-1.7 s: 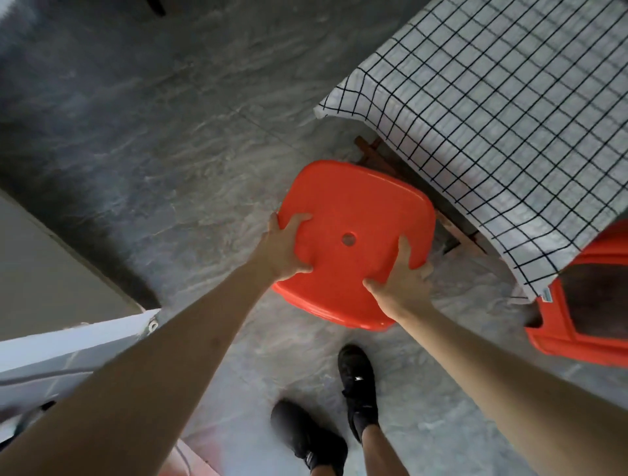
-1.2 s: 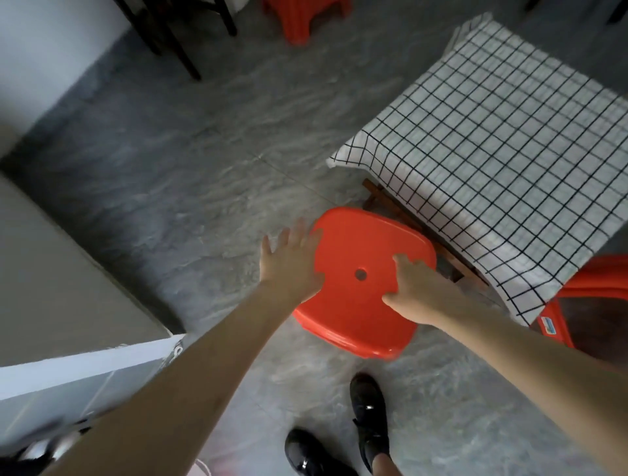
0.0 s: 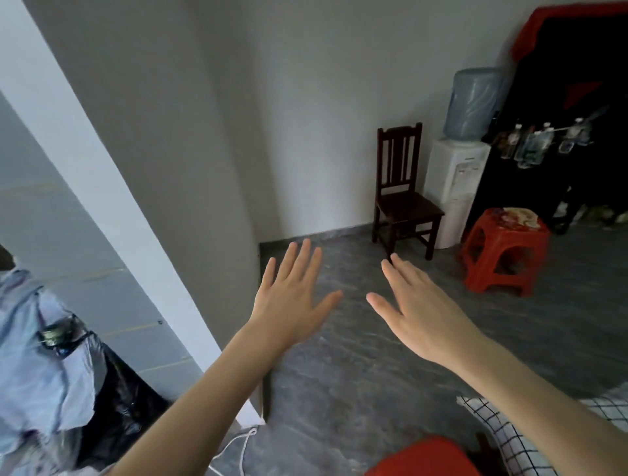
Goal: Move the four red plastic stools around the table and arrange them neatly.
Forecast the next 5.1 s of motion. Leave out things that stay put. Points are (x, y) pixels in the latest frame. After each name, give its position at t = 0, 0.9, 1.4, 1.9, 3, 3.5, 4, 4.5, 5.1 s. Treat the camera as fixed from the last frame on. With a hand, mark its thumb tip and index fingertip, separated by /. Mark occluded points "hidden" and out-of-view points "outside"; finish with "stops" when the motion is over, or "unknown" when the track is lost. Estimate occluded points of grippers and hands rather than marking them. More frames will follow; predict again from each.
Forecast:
left hand: (338, 288)/(317, 243) (274, 233)/(266, 210) (325, 212)/(320, 197) (388, 180)/(383, 170) (401, 145)/(402, 139) (426, 147)/(427, 142) (467, 147)/(469, 143) (498, 154)/(505, 151) (508, 155)/(516, 155)
right hand: (370, 291)/(385, 254) (292, 232)/(310, 209) (345, 209)/(360, 190) (404, 181)/(418, 168) (408, 145)/(420, 137) (439, 147)/(452, 141) (481, 151)/(494, 147) (511, 159)/(526, 157) (514, 158)/(529, 158)

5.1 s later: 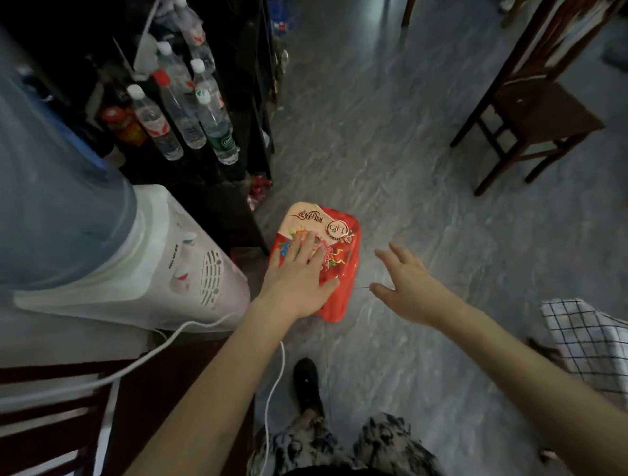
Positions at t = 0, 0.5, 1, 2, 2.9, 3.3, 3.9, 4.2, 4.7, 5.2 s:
red stool with floral seat: (319, 247) (319, 247) (319, 247) (328, 255) (561, 356) outside outside outside (583, 417) (557, 412)
left hand: (337, 274)/(322, 239) (307, 277)/(298, 258) (313, 255)/(303, 242) (315, 260)/(308, 242) (579, 351)/(592, 319) outside outside outside (568, 372)/(590, 391) (542, 365)/(558, 385)
right hand: (372, 283)/(376, 245) (348, 287)/(348, 264) (340, 273)/(342, 259) (338, 269)/(358, 245) (606, 410)/outside outside outside outside (580, 445)/(624, 472) (527, 424)/(554, 448)

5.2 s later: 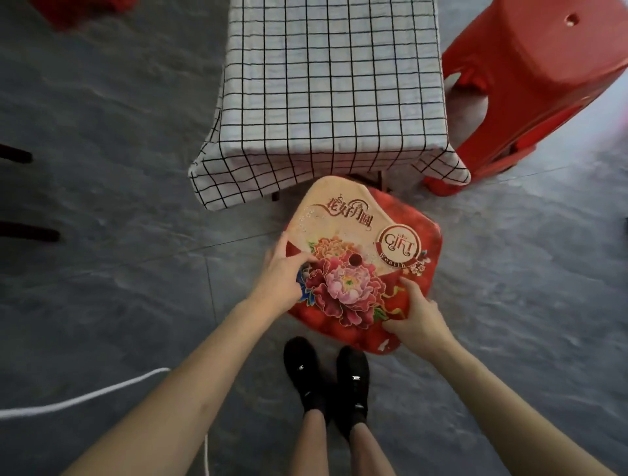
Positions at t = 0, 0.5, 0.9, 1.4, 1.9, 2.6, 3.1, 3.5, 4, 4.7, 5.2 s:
left hand: (293, 286)/(318, 263) (321, 248)/(304, 149) unknown
right hand: (384, 322)/(403, 274) (503, 238)/(507, 114) unknown

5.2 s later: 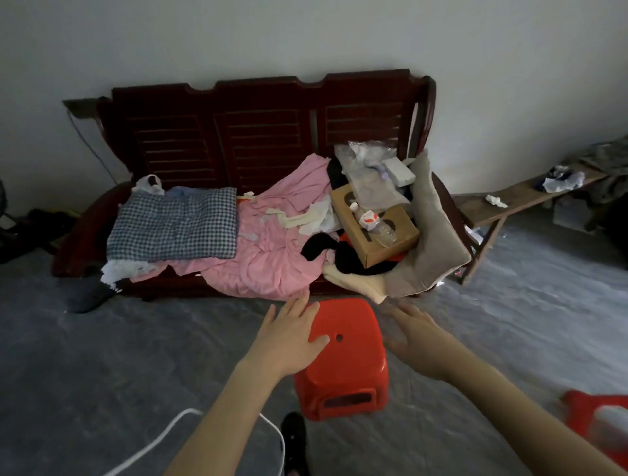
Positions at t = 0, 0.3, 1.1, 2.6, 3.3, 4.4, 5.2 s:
plain red plastic stool: (341, 351) (341, 351) (342, 352) (386, 331) (611, 371) hidden hidden
left hand: (329, 332)/(318, 295) (316, 316)/(316, 289) (318, 358)/(313, 331) (376, 324)/(371, 290) (621, 346)/(627, 298) unknown
right hand: (381, 338)/(382, 306) (365, 322)/(373, 299) (349, 342)/(361, 328) (408, 340)/(429, 315) outside unknown

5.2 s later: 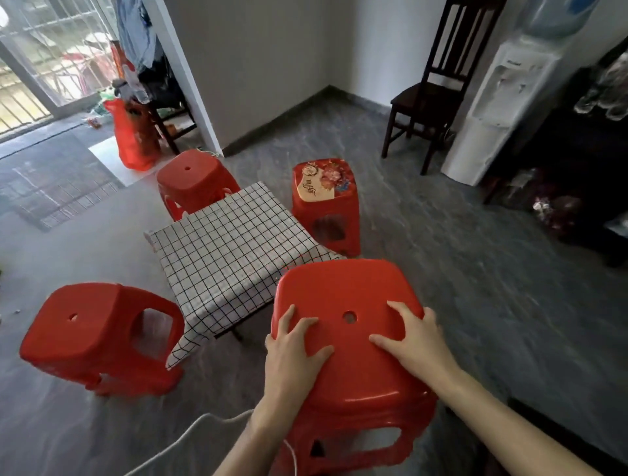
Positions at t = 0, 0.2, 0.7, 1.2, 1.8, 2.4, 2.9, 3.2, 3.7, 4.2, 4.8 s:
plain red plastic stool: (350, 342) (336, 339) (321, 342) (309, 339) (266, 334) stops
left hand: (332, 346)/(318, 314) (321, 345)/(310, 321) (308, 356)/(300, 339) (288, 351)/(287, 333) (253, 309)/(244, 283) (46, 301)/outside unknown
right hand: (370, 335)/(390, 299) (350, 334)/(368, 304) (334, 350)/(352, 320) (329, 362)/(332, 329) (308, 298)/(300, 260) (74, 291)/(27, 221) outside unknown

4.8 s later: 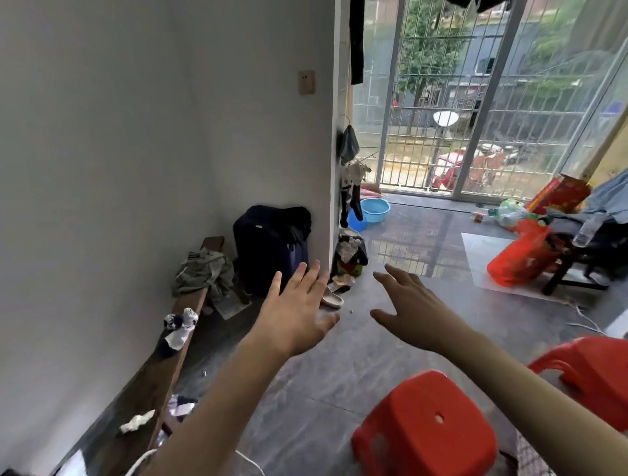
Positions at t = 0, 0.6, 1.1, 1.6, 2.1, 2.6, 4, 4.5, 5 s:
plain red plastic stool: (427, 430) (427, 430) (427, 430) (427, 430) (427, 430) (428, 440) (443, 450) (442, 452) (461, 458)
left hand: (338, 309)/(327, 263) (416, 271)/(423, 239) (512, 291)/(534, 268) (481, 323)/(519, 325) (412, 363)/(439, 375) (429, 399)/(461, 415) (418, 401)/(462, 404) (407, 398)/(449, 404) (422, 400)/(466, 410)
right hand: (370, 310)/(375, 267) (440, 292)/(459, 272) (523, 304)/(553, 295) (491, 356)/(531, 370) (427, 407)/(456, 430) (412, 426)/(435, 451) (404, 427)/(450, 447) (403, 433)/(452, 451) (417, 439)/(471, 458)

